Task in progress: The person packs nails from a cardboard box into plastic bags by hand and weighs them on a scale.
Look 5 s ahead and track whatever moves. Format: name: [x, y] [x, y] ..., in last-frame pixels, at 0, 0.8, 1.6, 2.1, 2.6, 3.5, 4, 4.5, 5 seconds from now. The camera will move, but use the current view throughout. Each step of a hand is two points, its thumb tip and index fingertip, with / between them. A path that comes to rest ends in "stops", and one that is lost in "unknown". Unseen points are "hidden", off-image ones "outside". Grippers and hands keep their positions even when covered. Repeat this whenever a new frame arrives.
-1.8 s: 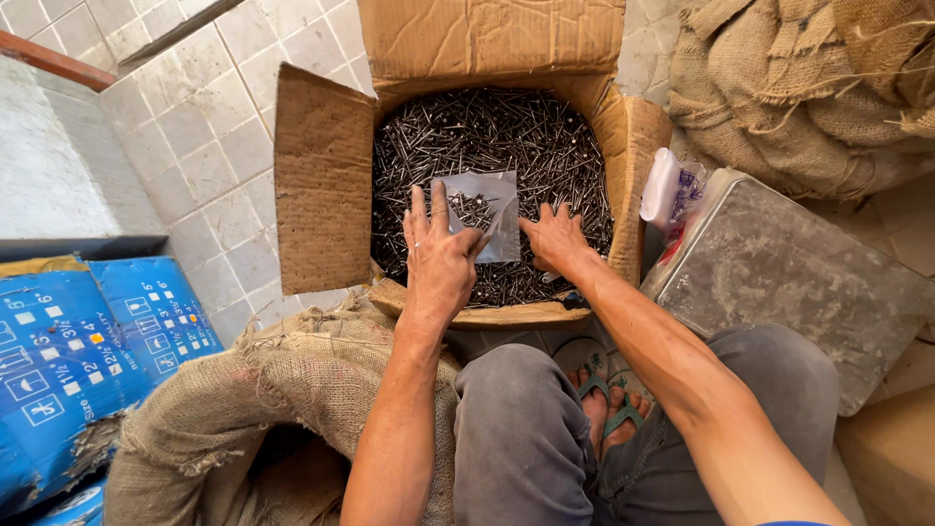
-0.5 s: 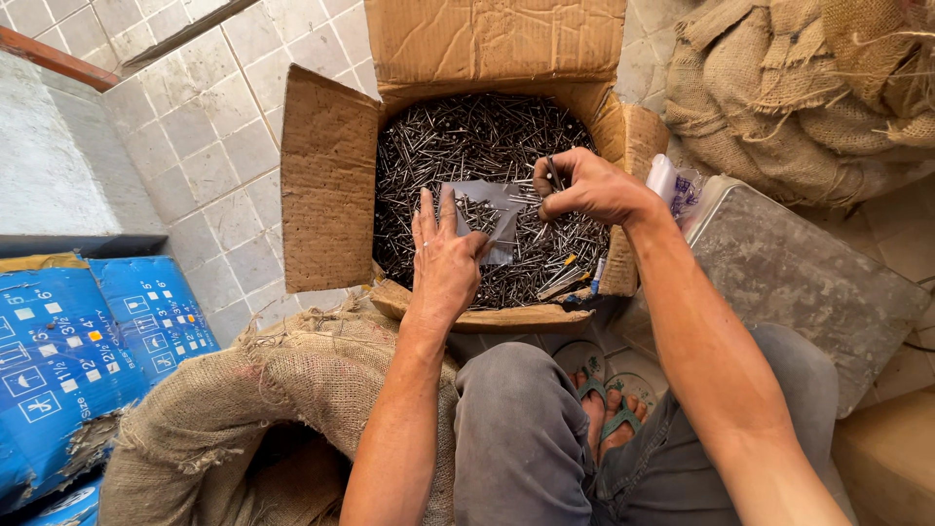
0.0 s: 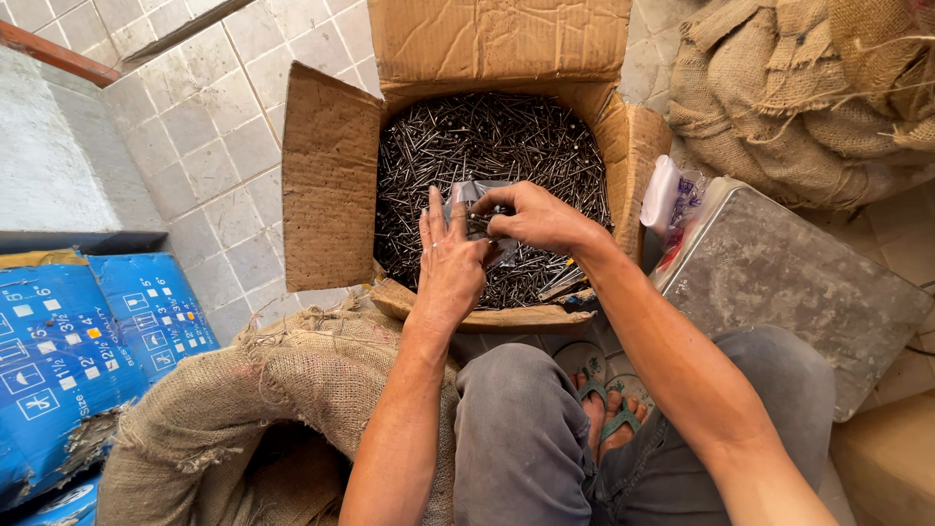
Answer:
clear plastic bag of nails: [479, 216] [490, 221] [491, 222] [491, 221] [491, 222] [490, 220] [489, 233] stops
handful of nails: hidden hidden hidden hidden hidden [528, 237] [512, 192] [485, 218] [497, 222]
right hand: [488, 232]/[470, 221] [544, 210]/[535, 174] [519, 278]/[524, 233] [523, 268]/[523, 232] [527, 268]/[522, 238] [532, 266]/[522, 244] [512, 222]/[503, 186] [496, 234]/[472, 216] [523, 204]/[489, 197]

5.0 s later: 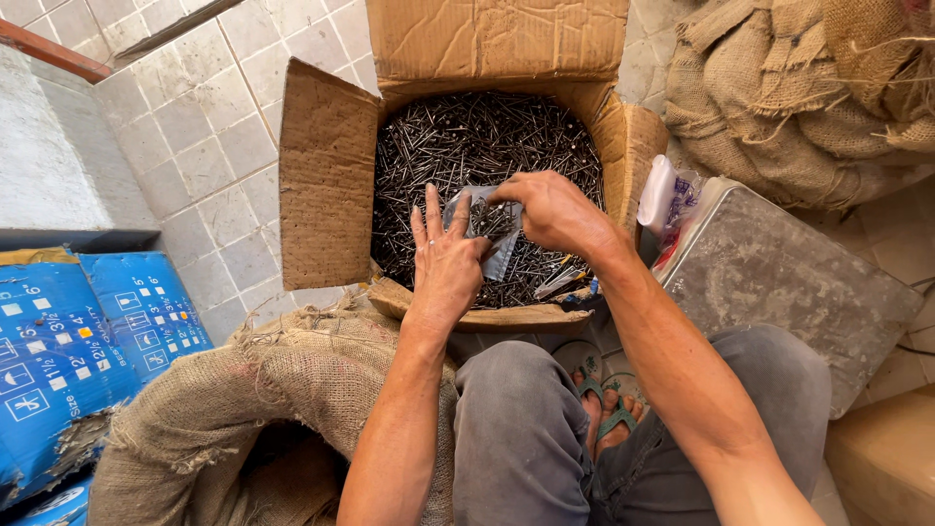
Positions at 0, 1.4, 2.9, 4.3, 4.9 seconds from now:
clear plastic bag of nails: [488, 229] [480, 213] [473, 201] [475, 198] [474, 222]
handful of nails: hidden hidden hidden [525, 151] [479, 210]
left hand: [485, 247]/[491, 256] [468, 232]/[461, 237] [479, 224]/[472, 226] [488, 231]/[486, 230] [486, 238]/[480, 236]
right hand: [521, 201]/[487, 194] [525, 183]/[530, 141] [509, 259]/[517, 230] [537, 171]/[529, 151] [503, 209]/[477, 205]

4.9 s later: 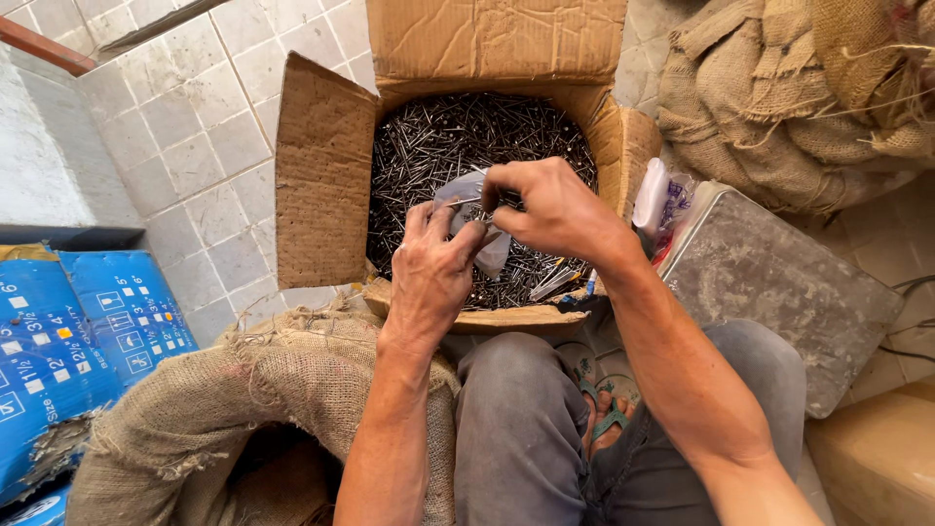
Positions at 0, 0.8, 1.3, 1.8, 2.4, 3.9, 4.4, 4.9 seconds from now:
clear plastic bag of nails: [473, 219] [479, 204] [519, 168] [881, 199] [789, 309] [634, 162] [499, 231] [509, 230]
left hand: [486, 235]/[480, 234] [495, 234]/[485, 233] [563, 223]/[563, 216] outside [781, 282]/[761, 284] [746, 253]/[765, 261] [501, 287]/[511, 276] [513, 275]/[505, 262]
right hand: [503, 207]/[476, 203] [537, 193]/[482, 160] [528, 263]/[511, 186] [787, 222]/[758, 201] [817, 280]/[820, 303] [625, 184]/[596, 189] [538, 233]/[528, 229] [557, 230]/[541, 238]

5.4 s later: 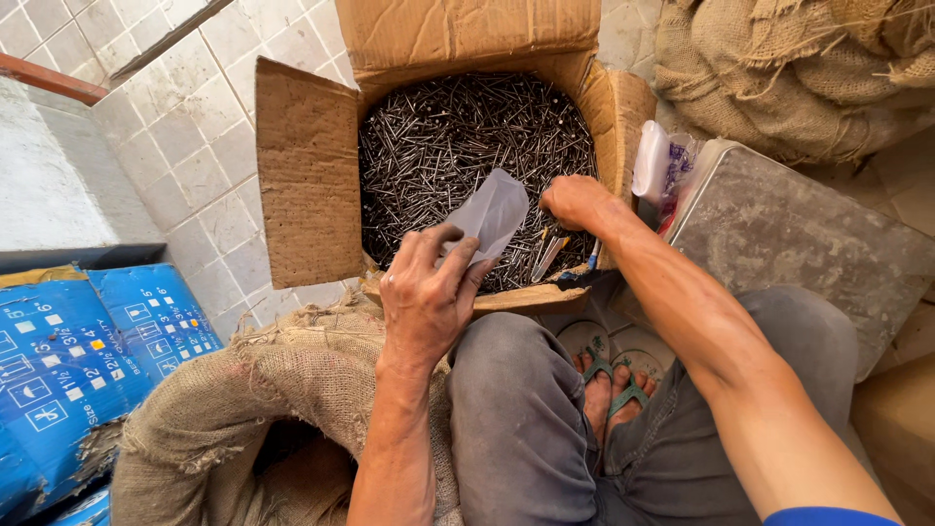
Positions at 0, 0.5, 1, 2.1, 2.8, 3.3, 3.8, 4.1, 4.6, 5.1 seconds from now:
clear plastic bag of nails: [488, 218] [493, 229] [470, 220] [475, 226] [510, 246] [556, 187] [921, 238] [819, 275] [804, 265] [797, 261]
handful of nails: hidden [534, 159] [490, 176] hidden hidden hidden hidden hidden hidden hidden
left hand: [493, 256]/[476, 244] [462, 233]/[466, 261] [476, 249]/[455, 209] [468, 235]/[443, 205] [489, 240]/[475, 252] [559, 218]/[550, 243] [873, 254]/[842, 278] [777, 248]/[749, 258] [729, 230]/[707, 240] [741, 214]/[668, 196]
right hand: [563, 209]/[553, 212] [542, 166]/[527, 151] [494, 186]/[499, 150] [493, 163]/[485, 150] [534, 191]/[533, 166] [559, 219]/[535, 193] [919, 222]/[860, 200] [840, 250]/[836, 258] [878, 256]/[886, 259] [912, 262]/[910, 279]

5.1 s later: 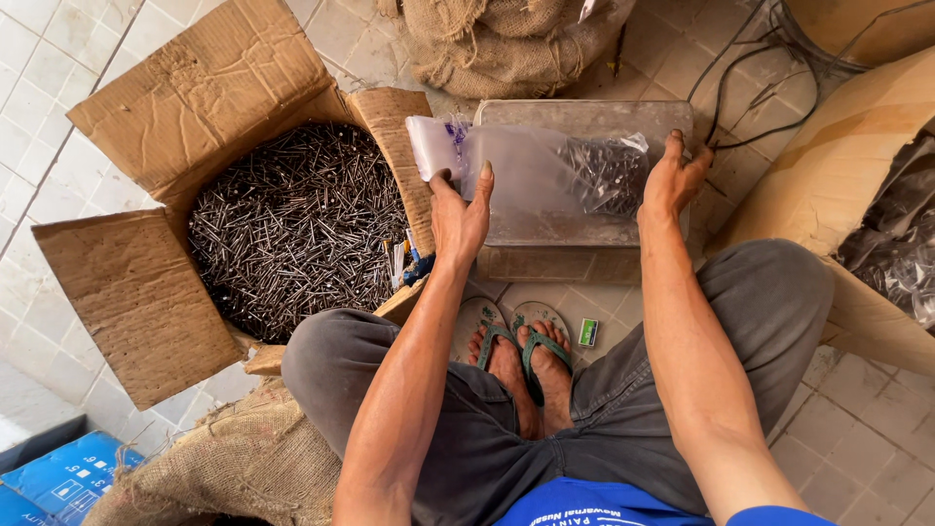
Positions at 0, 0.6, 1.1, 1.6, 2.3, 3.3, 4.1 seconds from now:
clear plastic bag of nails: [562, 175] [535, 186] [255, 239] [280, 256] [282, 252] [268, 263] [259, 259]
left hand: [488, 163]/[449, 172] [534, 171]/[535, 181] [242, 272]/[244, 274] [306, 284]/[305, 289] [279, 260]/[260, 237] [237, 276]/[237, 250] [234, 277]/[244, 248]
right hand: [676, 127]/[692, 139] [576, 154]/[587, 160] [331, 226]/[330, 228] [273, 231]/[292, 210] [278, 216]/[283, 210] [361, 203]/[345, 203] [365, 217]/[369, 214]

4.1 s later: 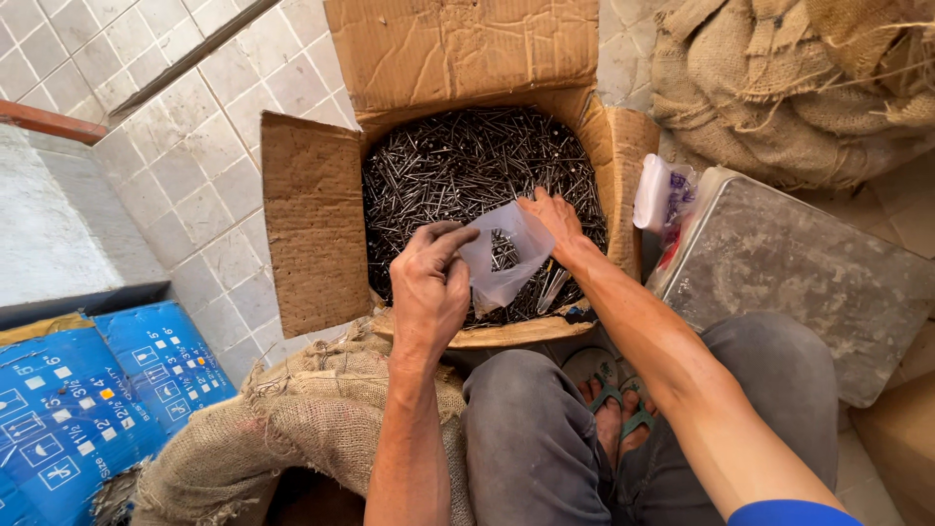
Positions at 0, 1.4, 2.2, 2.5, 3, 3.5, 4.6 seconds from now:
clear plastic bag of nails: [501, 256] [484, 272] [486, 260] [499, 252] [536, 270] [797, 272] [836, 322]
left hand: [452, 255]/[474, 230] [469, 258]/[473, 219] [453, 249]/[468, 217] [502, 261]/[466, 189] [515, 273]/[530, 269] [864, 270]/[842, 279] [804, 245]/[700, 242]
right hand: [525, 215]/[526, 213] [506, 246]/[498, 246] [489, 199]/[494, 179] [517, 212]/[511, 218] [543, 231]/[527, 223] [806, 263]/[709, 241] [922, 335]/[907, 339]

